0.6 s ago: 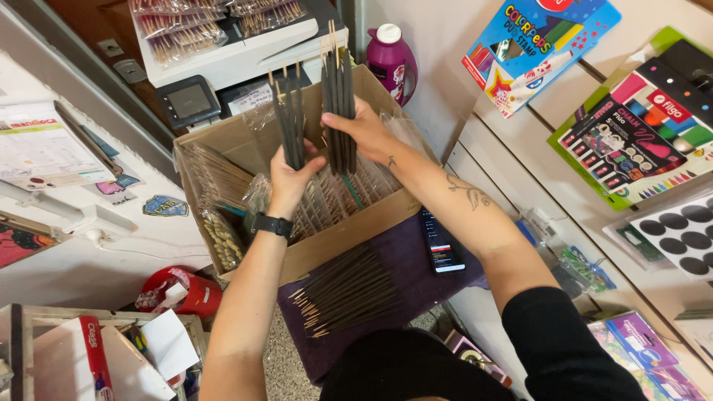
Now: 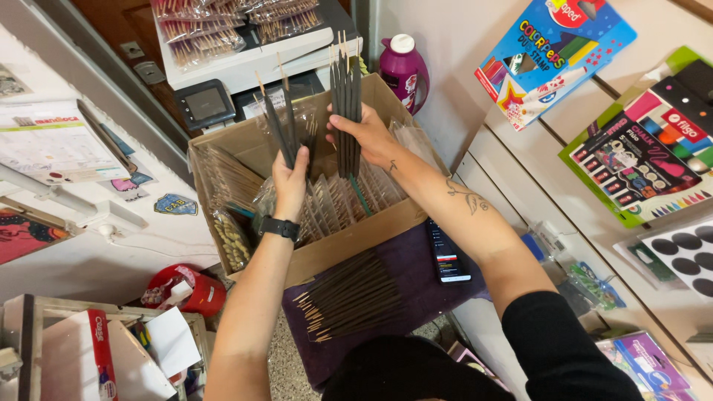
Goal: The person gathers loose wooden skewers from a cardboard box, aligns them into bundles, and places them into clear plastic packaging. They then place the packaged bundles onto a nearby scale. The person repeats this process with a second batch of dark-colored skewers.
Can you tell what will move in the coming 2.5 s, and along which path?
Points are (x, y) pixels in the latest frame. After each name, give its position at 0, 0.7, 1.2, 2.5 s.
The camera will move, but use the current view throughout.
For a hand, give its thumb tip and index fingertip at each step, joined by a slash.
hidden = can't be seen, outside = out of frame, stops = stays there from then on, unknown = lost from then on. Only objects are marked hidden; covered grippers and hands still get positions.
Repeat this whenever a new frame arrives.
large bunch of dark skewers: (346, 111) (333, 127) stops
left hand: (304, 146)/(305, 156) (324, 155)/(304, 148) (311, 149)/(298, 147) (317, 151)/(296, 142)
right hand: (328, 117)/(330, 107) (316, 128)/(319, 121) (320, 124)/(318, 112) (325, 127)/(326, 116)

